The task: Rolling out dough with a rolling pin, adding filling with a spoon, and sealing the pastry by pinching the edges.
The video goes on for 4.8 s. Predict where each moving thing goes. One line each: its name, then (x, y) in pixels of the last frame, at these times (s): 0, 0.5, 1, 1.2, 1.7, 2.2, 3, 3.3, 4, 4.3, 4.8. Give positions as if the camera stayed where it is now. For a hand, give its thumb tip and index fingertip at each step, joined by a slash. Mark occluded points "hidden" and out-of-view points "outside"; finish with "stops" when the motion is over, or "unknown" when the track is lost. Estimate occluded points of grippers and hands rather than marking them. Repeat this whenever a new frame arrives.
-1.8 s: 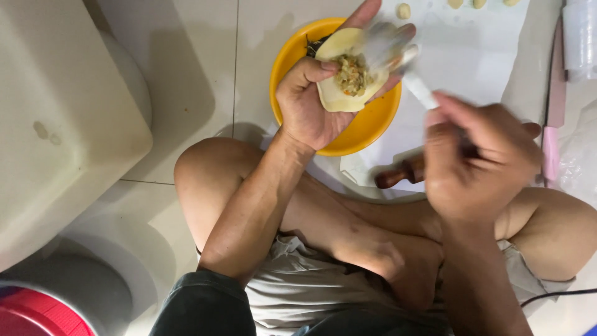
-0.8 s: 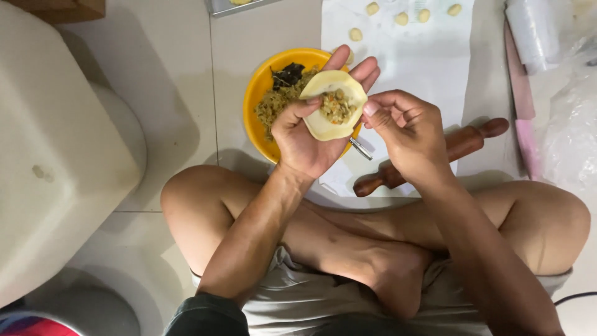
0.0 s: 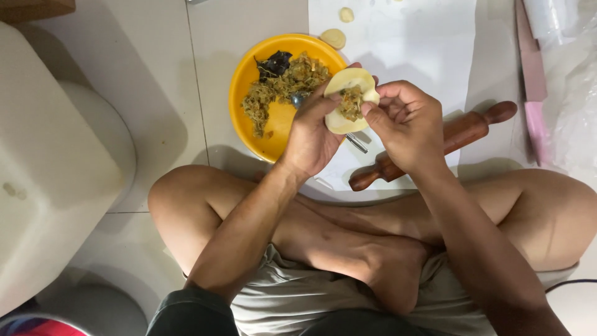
round dough wrapper with filling (pastry): (351, 101) (351, 102) (352, 101) (353, 101) (341, 100) (355, 94) (358, 96) (366, 97) (375, 108) (375, 111) (377, 113)
left hand: (341, 96)/(356, 68) (351, 98)/(354, 72) (355, 100)/(354, 72) (353, 99)/(354, 73) (313, 78)/(343, 65) (319, 79)/(338, 61) (371, 104)/(367, 91) (372, 111)/(373, 88) (383, 123)/(384, 96) (381, 125)/(383, 95) (382, 127)/(382, 84)
right hand: (365, 108)/(371, 98) (372, 92)/(386, 83) (371, 95)/(378, 97) (371, 92)/(375, 95) (359, 110)/(347, 113) (354, 107)/(356, 106) (379, 96)/(391, 85) (395, 90)/(397, 76) (395, 109)/(394, 110) (400, 95)/(396, 96) (394, 108)/(392, 113)

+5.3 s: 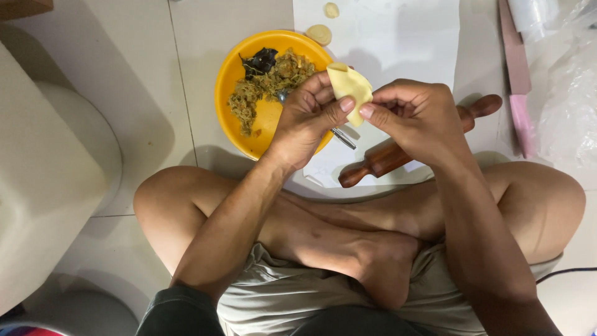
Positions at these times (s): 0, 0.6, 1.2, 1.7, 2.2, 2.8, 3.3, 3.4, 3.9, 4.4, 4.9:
round dough wrapper with filling (pastry): (351, 91) (346, 86) (342, 84) (342, 84) (352, 92) (357, 101) (363, 102) (364, 102) (366, 106) (371, 110) (375, 121)
left hand: (355, 99)/(353, 73) (353, 98)/(342, 75) (348, 94)/(334, 70) (345, 99)/(333, 72) (361, 108)/(348, 69) (367, 119)/(359, 86) (372, 127)/(365, 91) (373, 128)/(365, 91) (373, 133)/(366, 98) (373, 135)/(369, 101) (374, 140)/(374, 110)
right hand: (365, 110)/(366, 110) (371, 105)/(369, 105) (372, 103)/(370, 95) (360, 113)/(370, 124) (380, 104)/(379, 111) (380, 97)/(379, 101) (378, 97)/(382, 98) (381, 96)/(384, 102) (379, 100)/(383, 96) (391, 92)/(389, 101) (388, 98)/(390, 108)

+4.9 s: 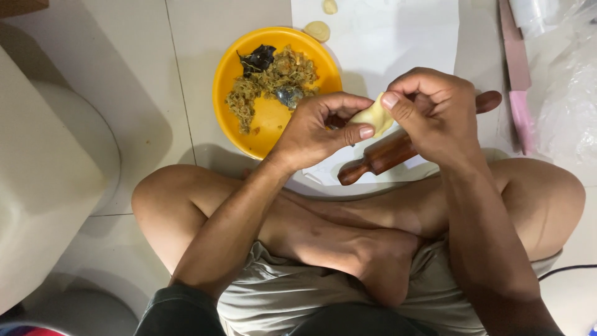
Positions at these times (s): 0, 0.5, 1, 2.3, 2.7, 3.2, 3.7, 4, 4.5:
round dough wrapper with filling (pastry): (374, 117) (375, 123) (364, 97) (366, 94) (358, 98) (360, 100) (358, 99) (357, 98) (357, 93)
left hand: (374, 136)/(374, 106) (375, 138)/(376, 111) (366, 115)/(363, 88) (358, 106)/(355, 84) (357, 107)/(354, 89) (357, 110)/(357, 93) (357, 108)/(354, 90) (358, 107)/(355, 87) (346, 100)/(353, 81)
right hand: (388, 94)/(389, 104) (387, 97)/(389, 103) (372, 118)/(372, 103) (354, 120)/(360, 89) (373, 102)/(381, 83) (381, 96)/(382, 91) (378, 94)/(379, 102) (377, 106)/(378, 117) (372, 111)/(373, 117)

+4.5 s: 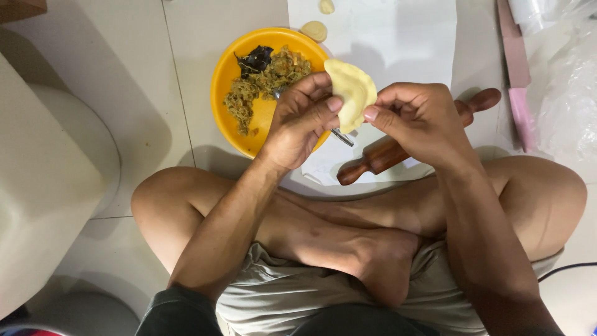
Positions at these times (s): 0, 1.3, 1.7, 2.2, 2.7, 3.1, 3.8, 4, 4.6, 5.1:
round dough wrapper with filling (pastry): (353, 92) (346, 86) (364, 112) (363, 118) (366, 122) (363, 134) (361, 138) (361, 143) (354, 143) (353, 139)
left hand: (341, 99)/(349, 80) (339, 97)/(334, 75) (360, 119)/(367, 93) (354, 124)/(364, 101) (357, 129)/(368, 99) (361, 128)/(364, 115) (364, 130)/(367, 123) (365, 134)/(368, 127) (355, 127)/(357, 124) (354, 120)/(358, 118)
right hand: (368, 111)/(369, 116) (361, 114)/(364, 121) (382, 105)/(382, 104) (386, 108)/(385, 110) (386, 104)/(382, 106) (379, 114)/(373, 119) (370, 121)/(368, 119) (368, 120)/(370, 126) (364, 117)/(361, 118) (367, 115)/(364, 116)

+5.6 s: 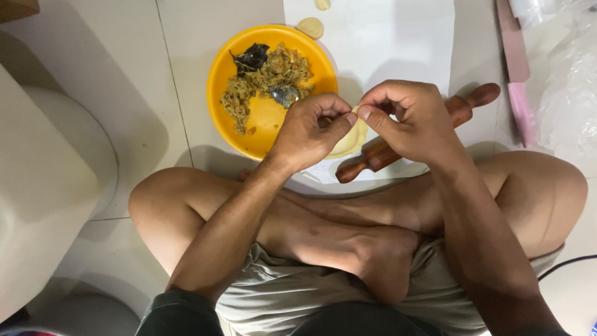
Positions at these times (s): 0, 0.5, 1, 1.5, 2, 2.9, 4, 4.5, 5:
round dough wrapper with filling (pastry): (350, 136) (345, 137) (341, 135) (350, 131) (351, 135) (349, 129) (347, 122) (351, 129) (345, 126)
left hand: (349, 118)/(353, 117) (348, 114)/(348, 116) (341, 110)/(347, 111) (352, 115)/(356, 111) (350, 125)/(353, 121) (355, 116)/(356, 105) (347, 111)/(351, 102) (353, 123)/(354, 115) (345, 113)/(350, 106)
right hand: (364, 111)/(361, 116) (354, 111)/(356, 113) (364, 109)/(347, 109) (365, 116)/(364, 114) (364, 118)/(366, 119) (363, 110)/(364, 114) (364, 109)/(364, 107) (373, 117)/(366, 117) (365, 110)/(361, 116)

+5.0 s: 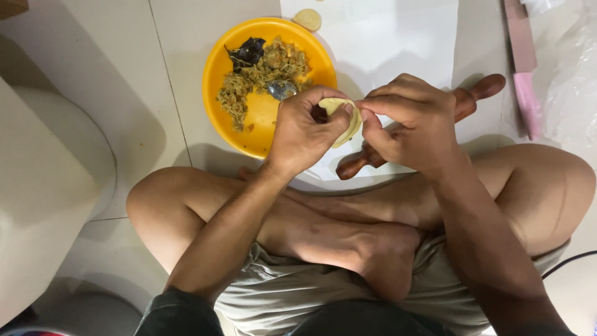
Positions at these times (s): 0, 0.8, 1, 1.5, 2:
round dough wrapper with filling (pastry): (344, 121) (353, 130) (350, 132) (344, 120) (349, 127)
left hand: (344, 108)/(349, 101) (358, 123)/(359, 113) (352, 119)/(355, 114) (345, 111)/(349, 105) (352, 119)/(356, 113)
right hand: (364, 105)/(360, 111) (369, 119)/(365, 120) (366, 114)/(366, 119) (359, 110)/(362, 112) (366, 116)/(364, 120)

